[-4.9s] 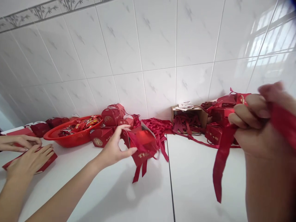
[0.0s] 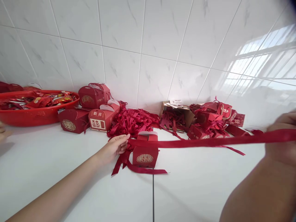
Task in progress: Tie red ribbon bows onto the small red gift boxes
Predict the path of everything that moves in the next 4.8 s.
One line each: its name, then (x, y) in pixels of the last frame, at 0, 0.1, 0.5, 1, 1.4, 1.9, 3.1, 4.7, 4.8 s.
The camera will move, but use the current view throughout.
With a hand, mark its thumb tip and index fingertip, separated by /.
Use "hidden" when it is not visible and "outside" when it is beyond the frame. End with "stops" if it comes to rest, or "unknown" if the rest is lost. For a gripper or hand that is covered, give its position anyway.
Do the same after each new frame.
red satin ribbon: (203, 142) (206, 162) (217, 170) (188, 173) (182, 173) (183, 172) (179, 171) hidden (170, 167)
left hand: (131, 137)/(126, 144) (133, 137)/(131, 137) (139, 144)/(131, 136) (138, 149)/(147, 139) (148, 160)/(150, 143) (148, 162)/(149, 147) (150, 161)/(152, 146) (136, 143)/(137, 135) (135, 142)/(139, 136)

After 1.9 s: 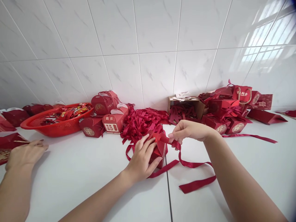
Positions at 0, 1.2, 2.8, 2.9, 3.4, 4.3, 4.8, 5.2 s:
red gift box with petal flaps and cord handle: (158, 152) (158, 151) (154, 153) (153, 152) (164, 164) stops
red satin ribbon: (192, 165) (188, 164) hidden (176, 161) (175, 156) (173, 156) (169, 147) (170, 151)
left hand: (159, 157)/(158, 143) (160, 157)/(160, 142) (145, 141)/(146, 133) (144, 140)/(148, 134) (151, 147)/(152, 150) (148, 144)/(149, 151) (135, 151)/(130, 153) (148, 142)/(145, 145)

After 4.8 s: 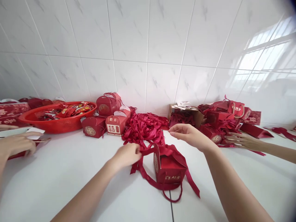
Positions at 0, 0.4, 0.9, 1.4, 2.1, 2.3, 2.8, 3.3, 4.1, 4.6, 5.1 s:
red satin ribbon: (172, 151) (175, 154) (175, 153) (171, 154) (175, 159) (167, 156) (171, 154) (174, 154) (191, 146) (192, 143) (200, 143)
left hand: (140, 153)/(135, 155) (156, 145)/(151, 148) (160, 150)/(156, 155) (161, 153)/(149, 160) (149, 148)/(146, 149) (148, 157)/(149, 166) (146, 161)/(145, 155) (139, 152)/(138, 152) (150, 119)/(146, 119) (163, 106)/(158, 106) (168, 113)/(162, 113)
right hand: (170, 134)/(169, 136) (176, 151)/(180, 158) (185, 149)/(187, 150) (181, 153)/(184, 159) (194, 162)/(194, 154) (197, 175)/(191, 179) (192, 160)/(190, 157) (195, 155)/(197, 158) (209, 124)/(203, 124) (204, 117)/(197, 119) (222, 105)/(217, 109)

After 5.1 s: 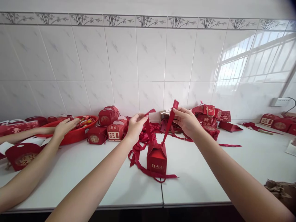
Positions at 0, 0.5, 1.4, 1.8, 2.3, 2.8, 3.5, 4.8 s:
red satin ribbon: (167, 129) (165, 129) (155, 126) (153, 127) (146, 152) (150, 149) (152, 154) (156, 156)
left hand: (150, 116)/(147, 116) (150, 108)/(148, 111) (148, 122)/(147, 120) (147, 122)/(147, 115) (116, 157)/(121, 153) (144, 152)/(143, 151) (143, 151)/(141, 154) (152, 158)/(159, 162)
right hand: (172, 109)/(173, 111) (168, 109)/(168, 110) (157, 120)/(151, 122) (160, 127)/(152, 124) (182, 150)/(181, 150) (155, 150)/(156, 146) (162, 153)/(168, 154) (159, 161)/(162, 160)

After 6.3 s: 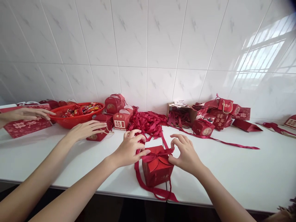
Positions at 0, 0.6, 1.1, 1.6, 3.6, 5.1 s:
red gift box with petal flaps and cord handle: (157, 168) (157, 166) (205, 153) (255, 139) stops
red satin ribbon: (156, 155) (157, 154) (201, 144) (258, 130) stops
red satin ribbon: (144, 187) (144, 187) (145, 178) (157, 164) (197, 178) (179, 168)
red gift box with rounded flaps and cream label: (122, 120) (122, 120) (122, 120) (122, 120) (151, 165) (154, 169)
left hand: (148, 151)/(141, 156) (144, 148)/(143, 140) (141, 170)/(142, 171) (154, 166)/(155, 158) (138, 168)/(146, 140) (158, 154)/(162, 152)
right hand: (172, 156)/(173, 151) (167, 176)/(164, 140) unknown

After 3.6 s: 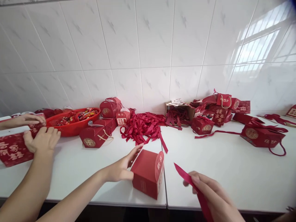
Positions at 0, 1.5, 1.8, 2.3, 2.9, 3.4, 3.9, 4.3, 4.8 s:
red satin ribbon: (194, 185) (174, 175) (177, 174) (175, 172) (170, 171) (156, 151) (167, 185) (156, 204) (154, 203)
red gift box with rounded flaps and cream label: (148, 171) (149, 177) (149, 178) (149, 178) (150, 178) (142, 180) (150, 176) (150, 179) (148, 180)
left hand: (134, 176)/(142, 144) (153, 160)/(158, 157) (154, 161)/(158, 158) (155, 161)/(158, 158) (154, 159)/(158, 158) (147, 137)/(155, 135) (137, 162)/(138, 157) (133, 162)/(137, 154) (134, 162)/(138, 155)
right hand: (190, 173)/(191, 189) (173, 164)/(173, 180) (176, 165)/(172, 175) (173, 161)/(169, 171) (165, 158)/(167, 172) (162, 155)/(159, 156) (190, 169)/(185, 178) (147, 156)/(150, 168) (147, 160)/(151, 169)

